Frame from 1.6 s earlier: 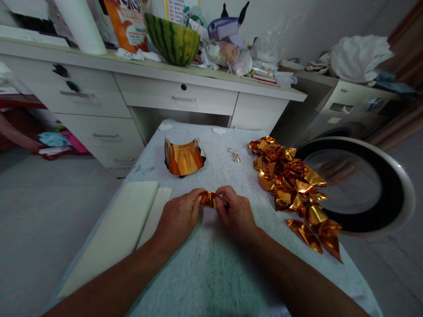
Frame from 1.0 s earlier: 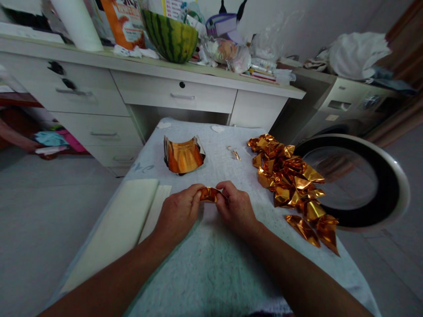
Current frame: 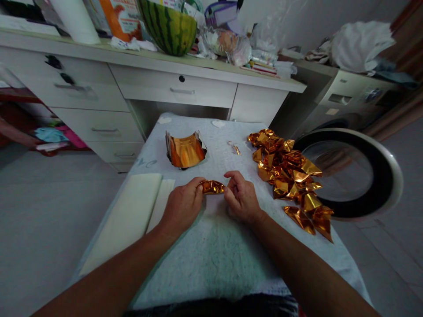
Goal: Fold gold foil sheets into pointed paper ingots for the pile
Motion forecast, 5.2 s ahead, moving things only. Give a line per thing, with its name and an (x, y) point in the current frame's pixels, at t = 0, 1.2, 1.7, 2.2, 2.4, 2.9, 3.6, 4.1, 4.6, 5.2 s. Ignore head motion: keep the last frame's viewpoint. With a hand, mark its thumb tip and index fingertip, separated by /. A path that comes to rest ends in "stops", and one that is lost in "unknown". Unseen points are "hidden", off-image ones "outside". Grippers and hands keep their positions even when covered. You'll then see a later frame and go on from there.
folded gold foil ingot: (213, 187) (272, 164) (287, 161) hidden hidden hidden hidden hidden hidden hidden
gold foil sheet: (186, 151) (186, 151) (186, 151) (186, 151) (186, 151) (186, 151) (190, 154) (191, 155) (211, 154) (223, 188)
left hand: (201, 187)/(206, 184) (202, 180)/(201, 173) (202, 181)/(202, 174) (204, 182)/(203, 176) (204, 184)/(205, 178) (203, 191)/(208, 190) (202, 192)/(208, 194) (199, 190)/(205, 192) (203, 194)/(206, 196) (200, 191)/(205, 175)
right hand: (225, 190)/(223, 180) (270, 160)/(266, 158) (285, 161)/(281, 154) (247, 171)/(243, 169) (241, 175)/(236, 173) (206, 163)/(208, 164) (210, 156)/(207, 160) (213, 161)/(211, 155) (233, 154)/(237, 156) (238, 173)/(240, 173)

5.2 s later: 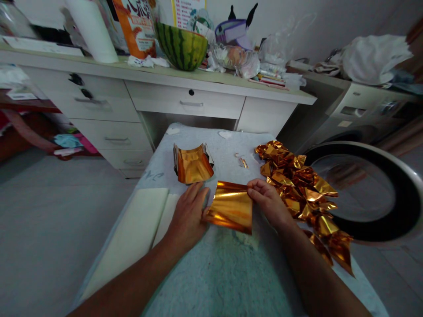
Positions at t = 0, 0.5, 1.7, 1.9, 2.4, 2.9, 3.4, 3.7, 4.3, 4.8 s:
gold foil sheet: (231, 207) (228, 215) (229, 220) (231, 220) (229, 221) (229, 220) (228, 205) (224, 213) (218, 214) (214, 210)
right hand: (246, 190)/(249, 190) (244, 191)/(246, 192) (241, 194)/(243, 195) (241, 195)/(243, 195) (242, 194)/(243, 196) (243, 194)/(244, 194) (244, 202)/(240, 199) (239, 213)/(234, 213) (227, 208)/(226, 205) (225, 206)/(225, 195)

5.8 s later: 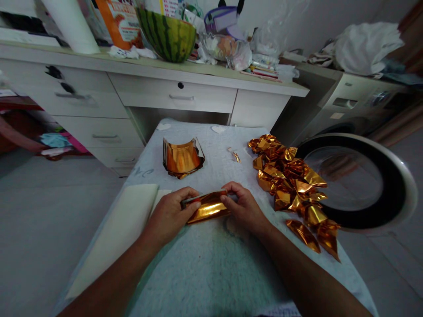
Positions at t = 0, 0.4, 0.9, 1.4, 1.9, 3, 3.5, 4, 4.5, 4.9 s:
left hand: (199, 202)/(199, 203) (202, 204)/(202, 207) (201, 202)/(202, 206) (201, 201)/(201, 205) (201, 201)/(200, 207) (200, 201)/(199, 207) (201, 202)/(200, 208) (201, 202)/(200, 208) (200, 202)/(199, 194) (197, 201)/(199, 194)

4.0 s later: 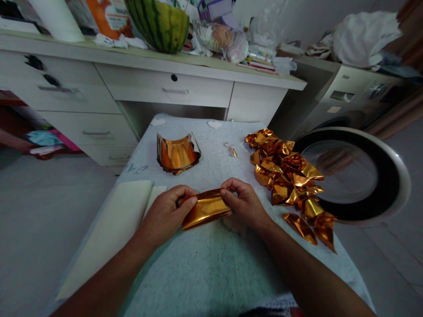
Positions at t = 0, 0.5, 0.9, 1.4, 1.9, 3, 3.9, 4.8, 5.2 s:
left hand: (197, 198)/(197, 204) (196, 198)/(195, 191) (193, 197)/(195, 190) (194, 198)/(198, 195) (209, 214)/(216, 210) (209, 215)/(217, 205) (216, 228)/(218, 204) (209, 250)/(212, 217) (201, 254)/(201, 230)
right hand: (221, 191)/(222, 196) (220, 193)/(218, 197) (220, 193)/(219, 197) (220, 195)/(218, 200) (220, 195)/(219, 198) (222, 193)/(221, 198) (224, 194)/(217, 191) (217, 205)/(213, 198) (205, 215)/(212, 199)

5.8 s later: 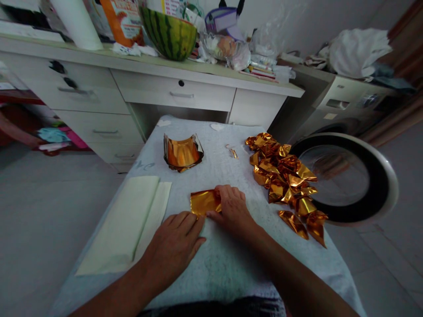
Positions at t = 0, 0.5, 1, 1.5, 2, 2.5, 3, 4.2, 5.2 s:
left hand: (200, 235)/(205, 220) (200, 234)/(203, 221) (199, 232)/(203, 225) (203, 225)/(208, 211) (203, 216)/(206, 213) (202, 212)/(203, 214) (199, 209)/(199, 213) (199, 204)/(193, 209) (199, 205)/(193, 209)
right hand: (205, 208)/(214, 195) (219, 209)/(221, 186) (231, 207)/(231, 184) (217, 216)/(217, 209) (218, 213)/(219, 211) (222, 210)/(219, 211) (222, 204)/(223, 207) (224, 201)/(226, 205) (223, 203)/(230, 202)

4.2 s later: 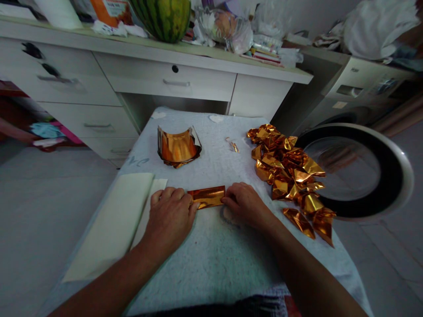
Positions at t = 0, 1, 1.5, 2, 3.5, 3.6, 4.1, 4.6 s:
left hand: (197, 202)/(191, 208) (197, 203)/(191, 207) (196, 203)/(192, 204) (190, 203)/(190, 201) (192, 206)/(193, 208) (192, 206)/(193, 208) (192, 206)/(194, 208) (198, 209)/(202, 206)
right hand: (224, 199)/(227, 202) (223, 200)/(230, 200) (221, 203)/(213, 207) (207, 200)/(210, 199) (220, 201)/(227, 193) (222, 201)/(229, 192) (238, 193)/(236, 190) (213, 205)/(213, 205)

